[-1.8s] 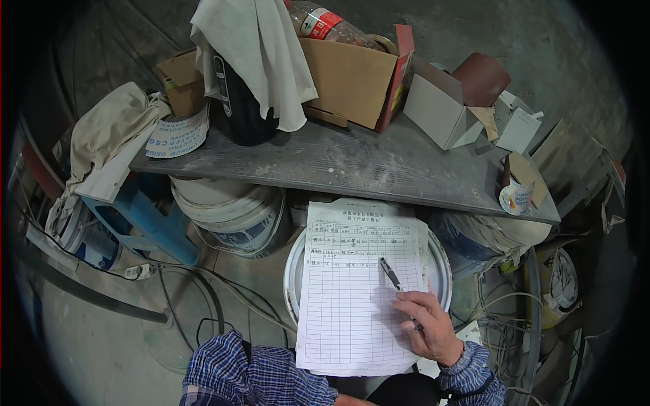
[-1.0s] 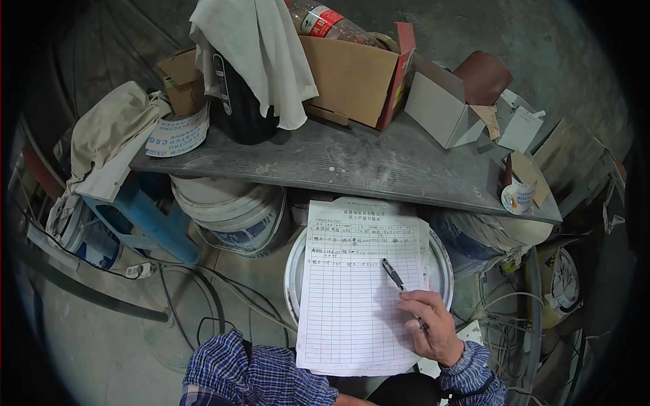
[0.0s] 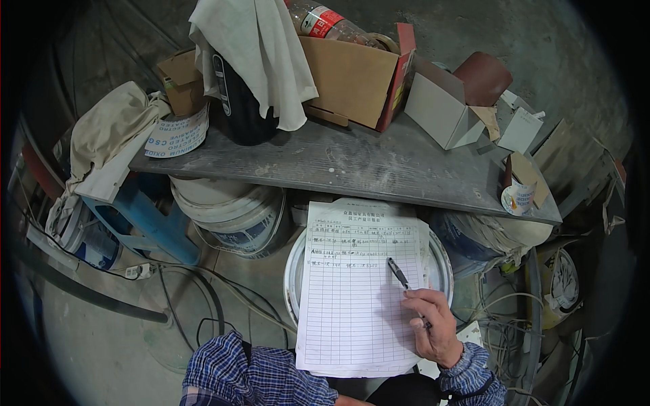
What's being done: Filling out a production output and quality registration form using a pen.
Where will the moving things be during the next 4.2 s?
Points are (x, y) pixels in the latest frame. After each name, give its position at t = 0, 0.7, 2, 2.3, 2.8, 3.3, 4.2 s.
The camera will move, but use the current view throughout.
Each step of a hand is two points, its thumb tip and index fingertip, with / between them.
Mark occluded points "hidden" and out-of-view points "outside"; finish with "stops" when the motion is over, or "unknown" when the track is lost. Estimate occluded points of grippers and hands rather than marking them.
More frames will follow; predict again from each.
black and clear pen: (409, 290) (411, 290) (410, 290) (409, 290) (397, 295) stops
right hand: (409, 319)/(408, 305) (409, 323)/(409, 307) (409, 321)/(408, 306) (407, 324)/(408, 309) (399, 331)/(397, 313) stops

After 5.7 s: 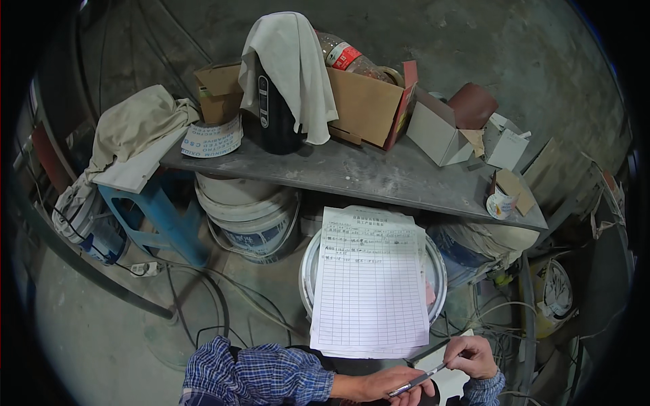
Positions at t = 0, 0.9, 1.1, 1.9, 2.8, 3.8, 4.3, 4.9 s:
black and clear pen: (417, 381) (418, 378) hidden hidden (433, 319) (427, 267) stops
left hand: (423, 380)/(425, 398) (417, 381)/(407, 396) (419, 384)/(405, 400) (413, 388)/(408, 397) (416, 358)/(422, 382) (402, 405)/(401, 397) (382, 389)/(382, 378) (377, 388)/(383, 379)
right hand: (444, 366)/(446, 360) (415, 388)/(413, 381) (408, 392)/(410, 384) (407, 390)/(402, 382) (443, 330)/(441, 321) (401, 338)/(402, 309) (434, 311)/(435, 294) (442, 295)/(460, 268)

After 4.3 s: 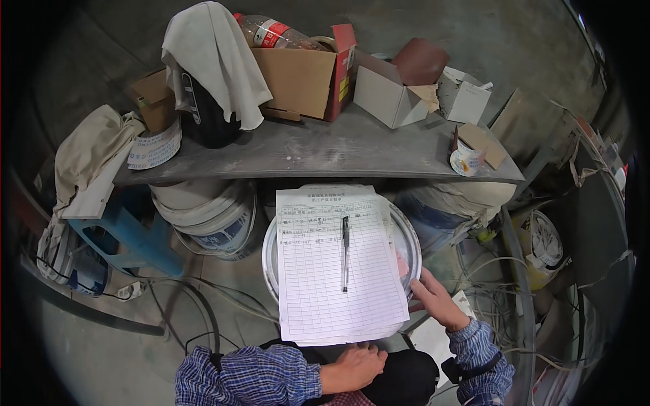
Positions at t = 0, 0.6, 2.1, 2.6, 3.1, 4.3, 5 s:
stack of paper registration forms: (337, 263) (337, 263) (337, 263) (336, 261) (334, 250) stops
left hand: (378, 368)/(375, 358) (373, 368)/(377, 358) (376, 360)/(373, 343) (370, 354)/(367, 331) (367, 340)/(364, 321) (361, 364)/(359, 355) (371, 352)/(368, 350)
right hand: (412, 282)/(411, 264) (417, 265)/(431, 234) (414, 254)/(424, 233) (409, 254)/(406, 251) (407, 245)/(402, 243) (386, 354)/(378, 362) (384, 353)/(378, 356)

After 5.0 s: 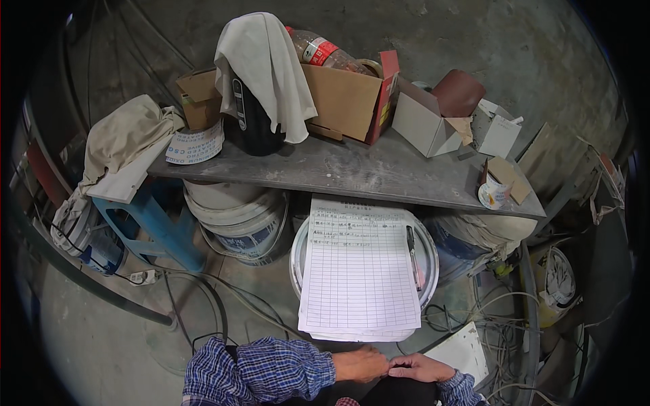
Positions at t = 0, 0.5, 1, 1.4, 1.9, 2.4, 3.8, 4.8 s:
left hand: (377, 371)/(375, 368) (389, 361)/(388, 355) stops
right hand: (390, 373)/(384, 375) (393, 371)/(399, 364) stops

